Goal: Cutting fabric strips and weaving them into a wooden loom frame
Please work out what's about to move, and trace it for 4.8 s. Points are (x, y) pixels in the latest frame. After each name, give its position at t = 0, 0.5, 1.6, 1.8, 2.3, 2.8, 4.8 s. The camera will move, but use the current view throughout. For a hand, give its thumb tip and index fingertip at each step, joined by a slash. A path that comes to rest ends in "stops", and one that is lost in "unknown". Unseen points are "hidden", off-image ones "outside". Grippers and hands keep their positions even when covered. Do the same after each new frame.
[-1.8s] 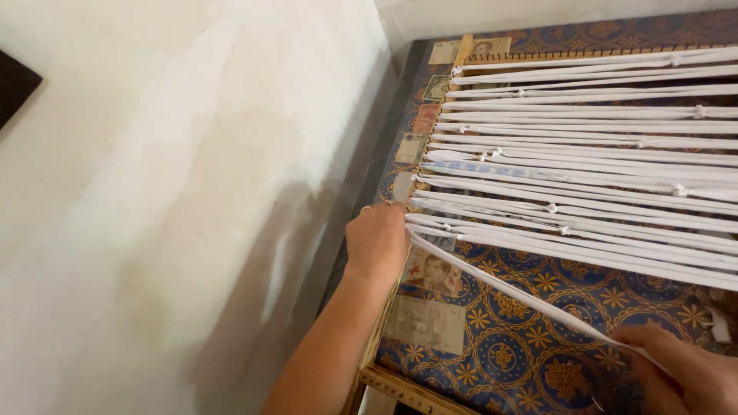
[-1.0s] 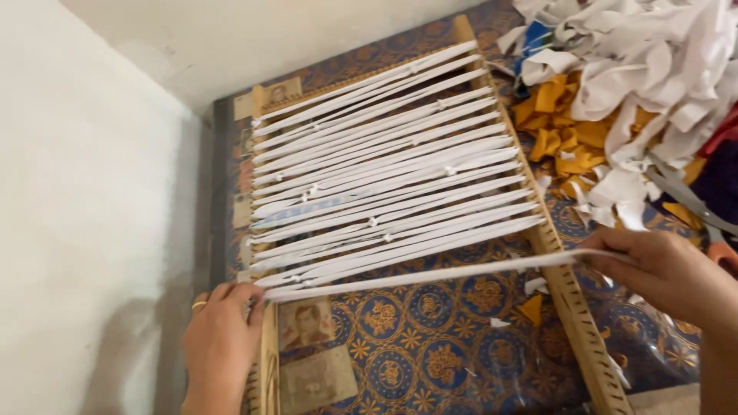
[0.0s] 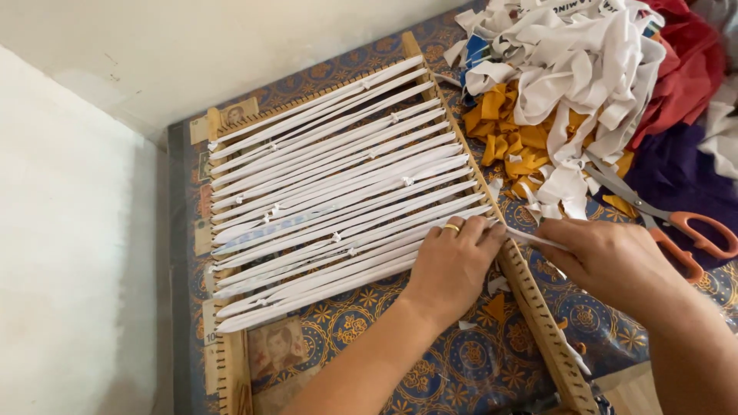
long knotted white fabric strip: (369, 277) (358, 281) (350, 288) (349, 285) (341, 288) (352, 292) (350, 270)
left hand: (486, 249)/(497, 223) (484, 245)/(499, 228) (500, 222)/(495, 228) (510, 218)/(509, 224) (506, 222)/(512, 226) (487, 256)/(508, 232) (485, 288)/(498, 283)
right hand: (553, 255)/(546, 246) (500, 292)/(499, 282) (499, 295)/(495, 277) (497, 309)/(493, 295) (512, 315)/(505, 302) (485, 319)/(486, 315) unknown

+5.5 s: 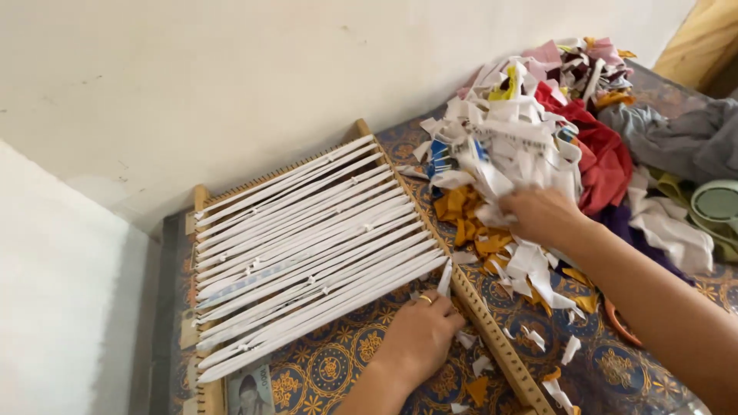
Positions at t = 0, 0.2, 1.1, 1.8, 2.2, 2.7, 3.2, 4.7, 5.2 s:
long knotted white fabric strip: (325, 319) (322, 317) (316, 311) (304, 327) stops
white fabric strip with blue print: hidden hidden (670, 43) (470, 269) (491, 182) (523, 300) stops
wide white fabric strip: hidden hidden hidden hidden hidden (532, 161) (583, 57) hidden hidden
left hand: (446, 328)/(453, 325) (444, 329)/(446, 325) (431, 330)/(443, 329) (492, 255)/(487, 213) (459, 313)/(463, 285) (456, 317)/(458, 309) (459, 319)/(459, 313) (456, 317)/(453, 312) (565, 330)/(483, 207)
right hand: (512, 215)/(507, 204) (500, 198)/(526, 198) outside (492, 159)/(503, 169) (522, 52)/(535, 35) (546, 162)/(534, 148) outside unknown

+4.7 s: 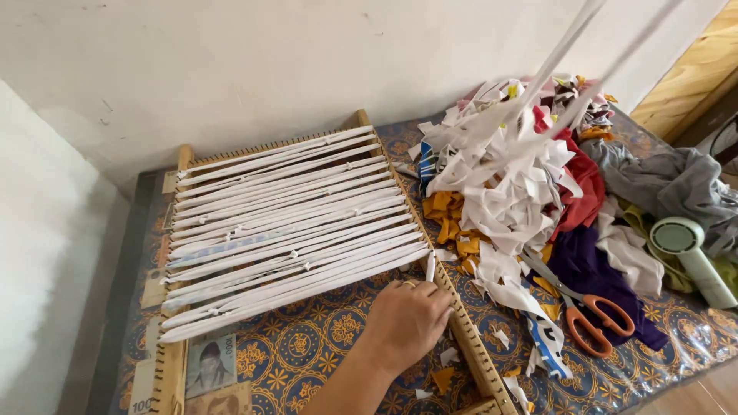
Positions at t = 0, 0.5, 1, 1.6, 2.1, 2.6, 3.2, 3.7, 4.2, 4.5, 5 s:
orange-handled scissors: (565, 293) (565, 293) (565, 293) (565, 293) (565, 293) (565, 293) (565, 293) (565, 293) (565, 293) (581, 289) (593, 303)
wide white fabric strip: hidden hidden (442, 146) (361, 264) (223, 184) (142, 349) (332, 360) (354, 357) (362, 349) (373, 348) (367, 351)
left hand: (445, 305)/(442, 300) (573, 308)/(494, 198) (349, 293)/(357, 290) (319, 286)/(328, 263) (26, 192)/(18, 159) outside (503, 283)/(485, 229) (536, 291)/(534, 284) (511, 286)/(511, 279) (481, 285)/(482, 281) (466, 288)/(478, 270)

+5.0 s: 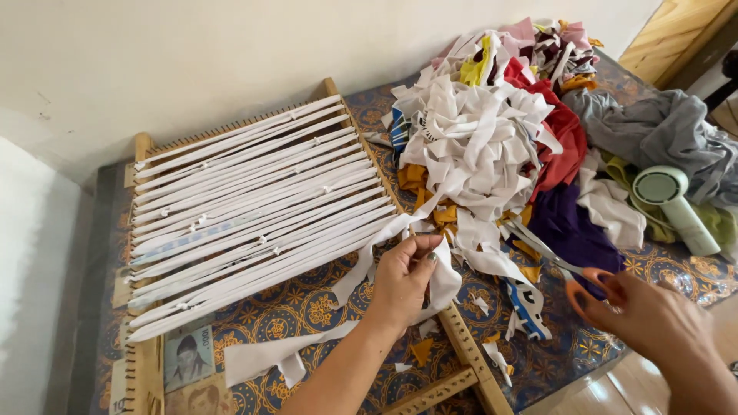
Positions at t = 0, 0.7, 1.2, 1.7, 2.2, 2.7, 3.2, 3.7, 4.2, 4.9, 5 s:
orange-handled scissors: (563, 266) (518, 319) (494, 330) (494, 329) (495, 332) (497, 339) (498, 332) (501, 333) (503, 321) (542, 271) (541, 270)
left hand: (432, 262)/(444, 243) (433, 270)/(449, 230) (443, 276)/(450, 229) (444, 273)/(446, 223) (446, 266)/(436, 216) (452, 269)/(454, 260) (463, 286)/(466, 274) (479, 304)/(481, 298) (484, 313)/(485, 307) (452, 305)/(471, 265) (455, 302)/(471, 259)
right hand: (583, 307)/(620, 311) (563, 376)/(519, 353) (510, 351)/(495, 376) (525, 391)/(489, 370) (522, 390)/(495, 382) (519, 380)/(489, 371) (535, 370)/(492, 355) (522, 352)/(507, 378) (545, 375)/(504, 346) (533, 290)/(528, 291) (534, 288)/(529, 284)

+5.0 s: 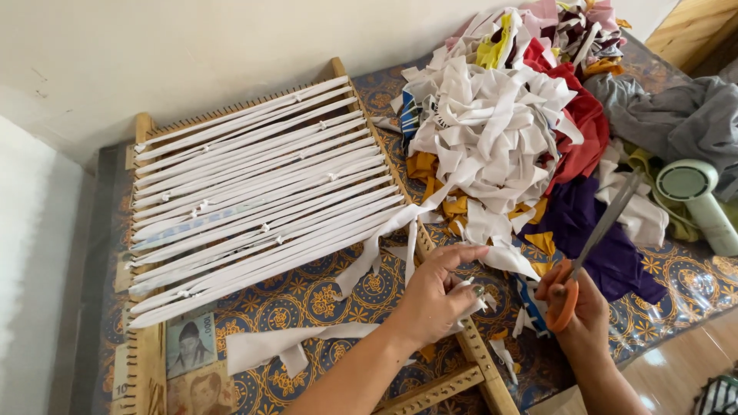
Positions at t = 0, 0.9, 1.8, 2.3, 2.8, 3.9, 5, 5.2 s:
orange-handled scissors: (574, 272) (573, 273) (574, 271) (575, 270) (572, 269) (537, 255) (551, 269) (551, 269)
wide white fabric strip: (344, 331) (342, 332) (333, 333) (333, 333) (285, 344) (327, 354) (327, 354) (337, 346)
narrow white fabric strip: (430, 203) (430, 203) (430, 203) (430, 203) (430, 203) (422, 210) (427, 233) (434, 231)
left hand: (470, 297)/(489, 253) (459, 316)/(505, 270) (437, 284)/(447, 261) (439, 278)/(451, 253) (424, 265)/(451, 241) (386, 265)/(385, 259) (340, 303)/(343, 299) (327, 347)/(325, 339)
right hand: (554, 285)/(547, 280) (553, 283)/(546, 281) (553, 284)/(545, 281) (555, 284)/(546, 281) (555, 284)/(548, 286) (552, 288)/(578, 288) (487, 271)/(472, 261) (483, 266)/(470, 258)

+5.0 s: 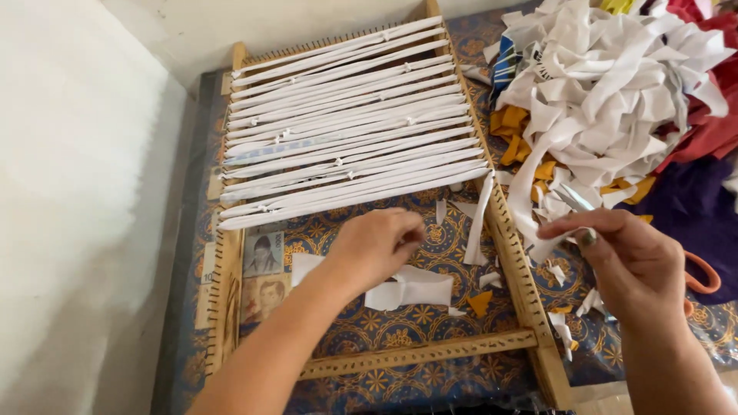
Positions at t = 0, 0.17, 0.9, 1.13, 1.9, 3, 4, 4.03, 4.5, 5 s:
wide white fabric strip: (392, 290) (405, 284) (422, 278) (443, 247) (586, 91) (573, 96) (538, 136) (540, 136) (561, 121) (642, 114)
narrow white fabric strip: (522, 190) (529, 190) (535, 185) (566, 148) (617, 85) (610, 109) (598, 99) (597, 99) (608, 115) (649, 92)
left hand: (414, 245)/(417, 242) (394, 284)/(394, 276) (423, 231)/(432, 229) (497, 166)/(503, 155) (633, 69)/(655, 56) (620, 86)/(633, 56) (573, 97)/(574, 85) (572, 96)/(574, 82) (582, 77)/(573, 59) (638, 125)/(648, 106)
right hand: (586, 241)/(569, 227) (580, 236)/(566, 226) (523, 247)/(508, 242) (536, 202)/(524, 197) (645, 54)/(653, 37) (662, 64)/(663, 56) (607, 148)/(603, 132) (605, 151)/(602, 136) (602, 169)/(593, 162) (688, 116)/(688, 114)

